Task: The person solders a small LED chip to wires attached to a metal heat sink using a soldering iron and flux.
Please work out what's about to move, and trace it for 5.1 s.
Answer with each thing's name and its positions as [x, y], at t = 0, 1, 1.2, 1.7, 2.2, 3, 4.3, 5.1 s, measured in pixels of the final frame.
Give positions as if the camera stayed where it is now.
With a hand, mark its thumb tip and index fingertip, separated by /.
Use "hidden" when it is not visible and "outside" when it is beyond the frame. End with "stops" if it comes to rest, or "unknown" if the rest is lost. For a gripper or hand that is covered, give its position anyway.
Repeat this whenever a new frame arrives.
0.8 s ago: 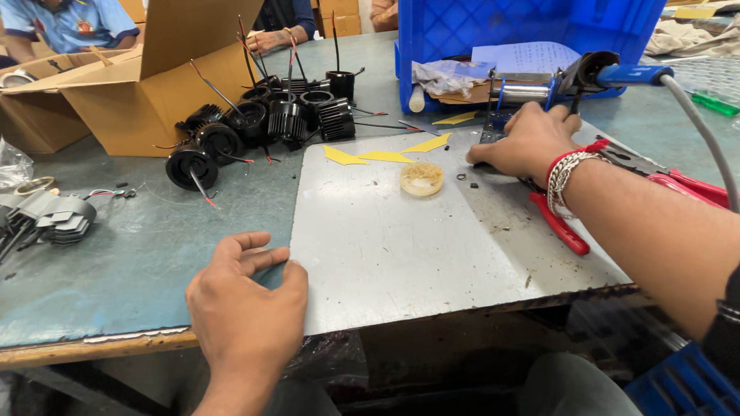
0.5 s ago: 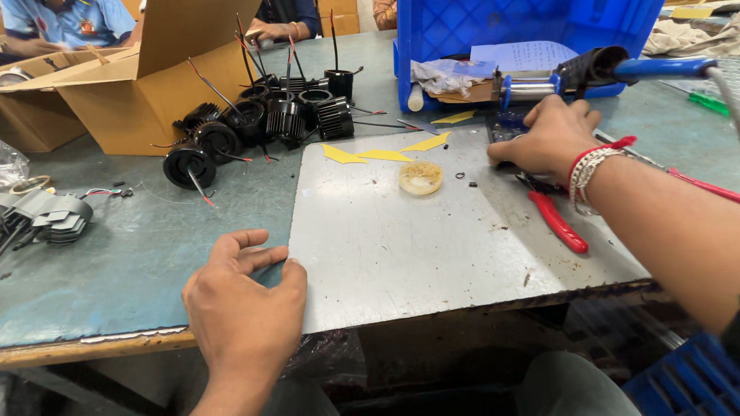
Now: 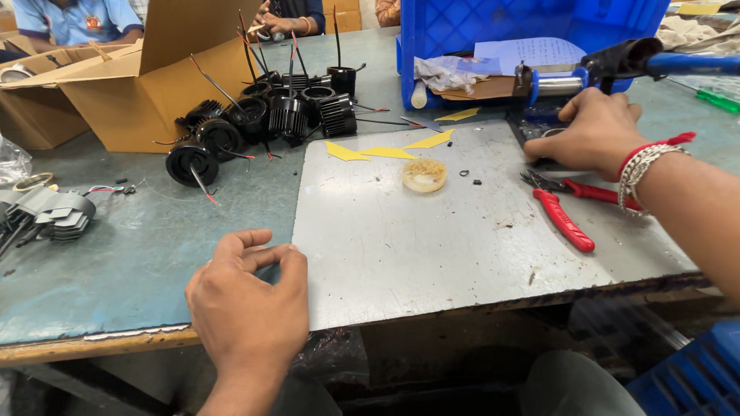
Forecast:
black round finned heat sink with wires: [192, 164] [192, 164] [192, 164] [192, 164] [204, 168] hidden [243, 180] [242, 185]
left hand: [288, 253]/[264, 239] [235, 246]/[260, 255] [223, 202]/[245, 246] [177, 172]/[188, 152] [211, 167]/[215, 161] [274, 180]/[275, 180] [316, 209]/[318, 181] [315, 207]/[313, 209]
right hand: [529, 155]/[571, 121] [592, 203]/[625, 186] [576, 203]/[605, 180] [574, 207]/[600, 178] [574, 211]/[599, 181] [580, 211]/[602, 182] [320, 201]/[321, 206] [330, 198]/[342, 215]

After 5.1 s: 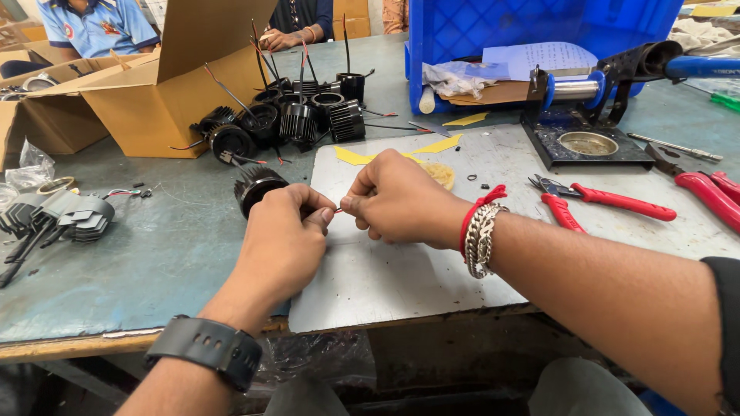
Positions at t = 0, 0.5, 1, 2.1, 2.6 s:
left hand: [327, 211]/[325, 213] [330, 213]/[332, 211] [332, 210]/[328, 212] [327, 199]/[321, 200] [324, 188]/[325, 196]
right hand: [341, 203]/[353, 219] [345, 204]/[364, 216] [338, 204]/[350, 215] [330, 190]/[341, 207] [334, 189]/[339, 203]

